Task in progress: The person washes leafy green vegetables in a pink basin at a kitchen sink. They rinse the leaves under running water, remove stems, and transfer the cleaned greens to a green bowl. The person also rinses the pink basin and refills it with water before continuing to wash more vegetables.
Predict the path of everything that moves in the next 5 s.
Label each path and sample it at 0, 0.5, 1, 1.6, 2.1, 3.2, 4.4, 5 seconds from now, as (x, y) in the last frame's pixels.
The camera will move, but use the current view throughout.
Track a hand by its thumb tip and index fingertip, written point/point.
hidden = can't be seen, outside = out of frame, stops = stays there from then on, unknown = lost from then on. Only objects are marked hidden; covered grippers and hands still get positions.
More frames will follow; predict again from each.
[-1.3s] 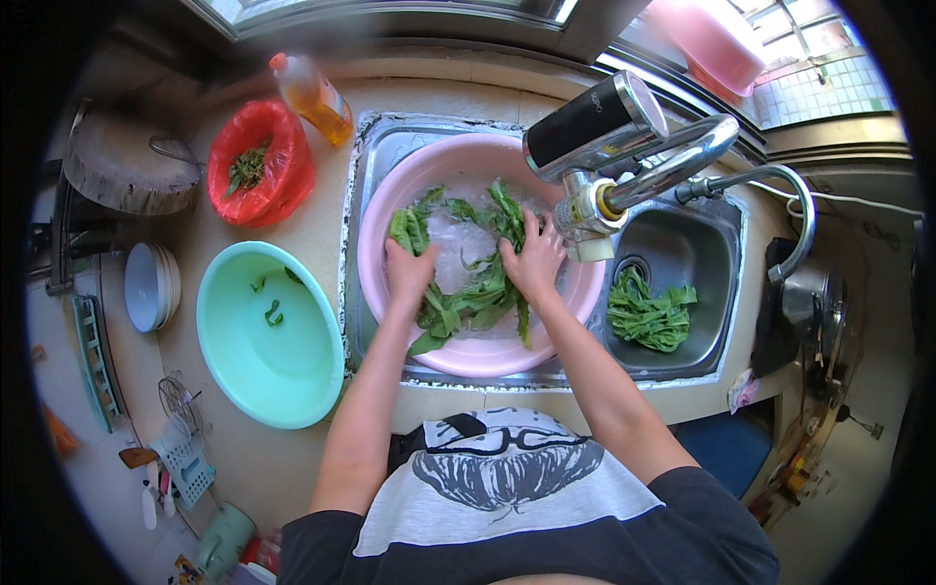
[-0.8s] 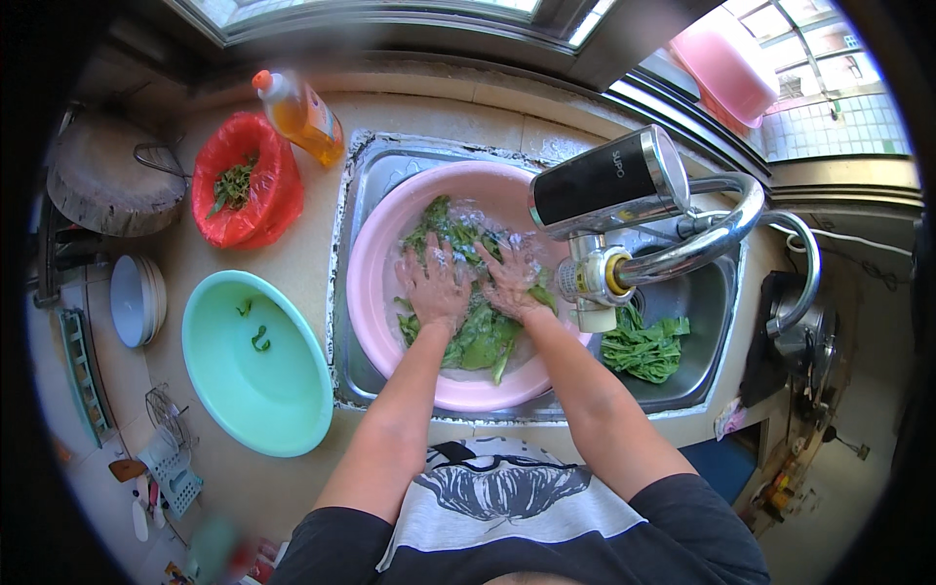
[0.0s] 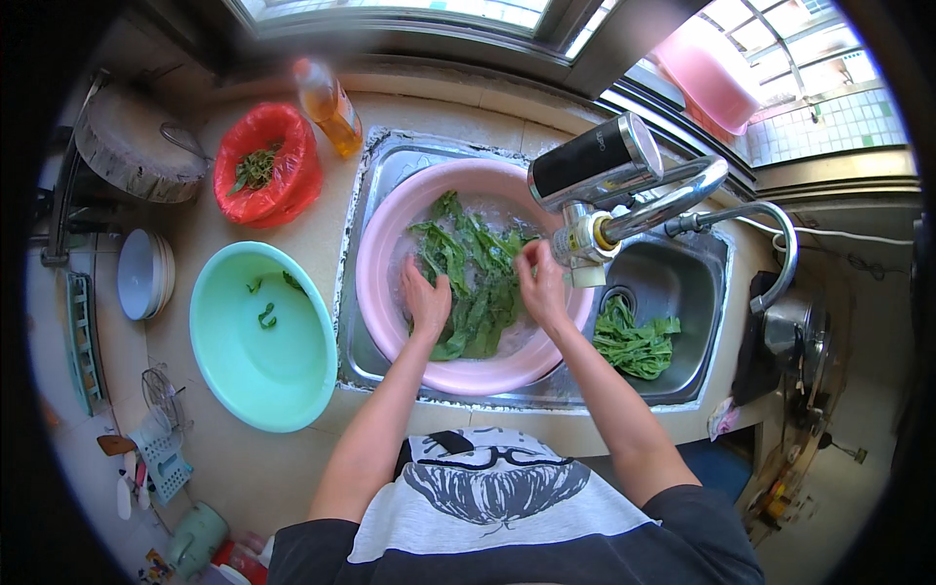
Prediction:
bunch of leafy greens: (471, 281) (473, 280) (473, 248) (472, 264) (470, 264) (542, 300) (654, 392) (654, 392)
small green leaf scraps: (269, 304) (269, 304) (269, 304) (269, 304) (269, 304) (295, 269) (387, 359) (489, 308)
thin green stem piece: hidden hidden hidden hidden hidden hidden (518, 318) (492, 293)
left hand: (445, 274)/(409, 255) (444, 280)/(433, 249) (484, 293)/(465, 248) (466, 291)/(445, 259) (481, 271)/(479, 262) (299, 265)/(263, 271) (381, 363)/(382, 356) (488, 331)/(485, 316)
right hand: (505, 269)/(513, 257) (497, 274)/(509, 235) (480, 271)/(479, 236) (469, 282)/(507, 239) (482, 268)/(494, 252) (573, 282)/(551, 266) (573, 307)/(573, 297) (493, 320)/(484, 318)

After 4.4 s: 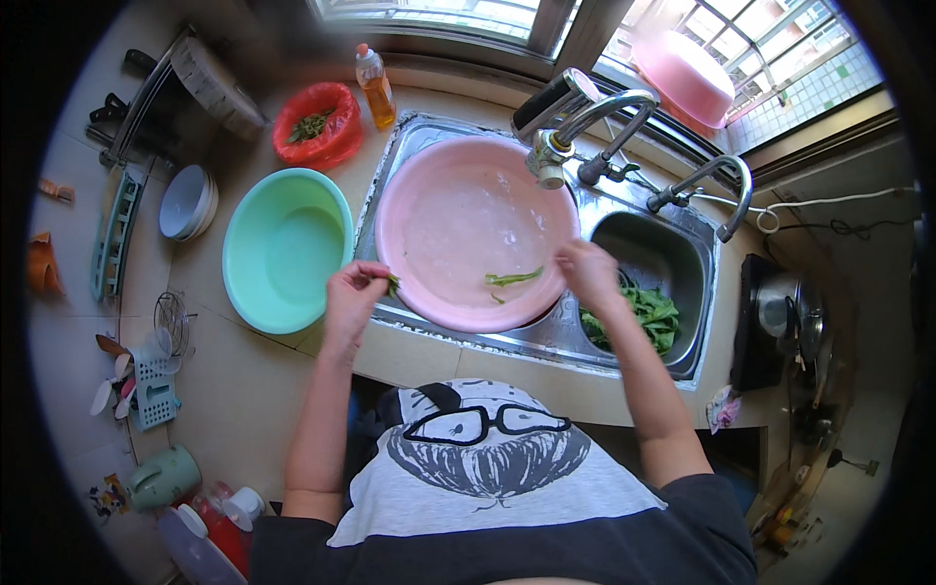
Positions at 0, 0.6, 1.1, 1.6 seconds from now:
small green leaf scraps: (390, 284) (486, 256) hidden hidden
thin green stem piece: (513, 276) (490, 250) hidden hidden
left hand: (385, 277)/(387, 270) (482, 268)/(481, 260) (428, 244)/(484, 238) (404, 269)/(438, 274)
right hand: (563, 268)/(563, 260) (488, 260)/(481, 262) (631, 314)/(640, 288) (486, 287)/(483, 263)

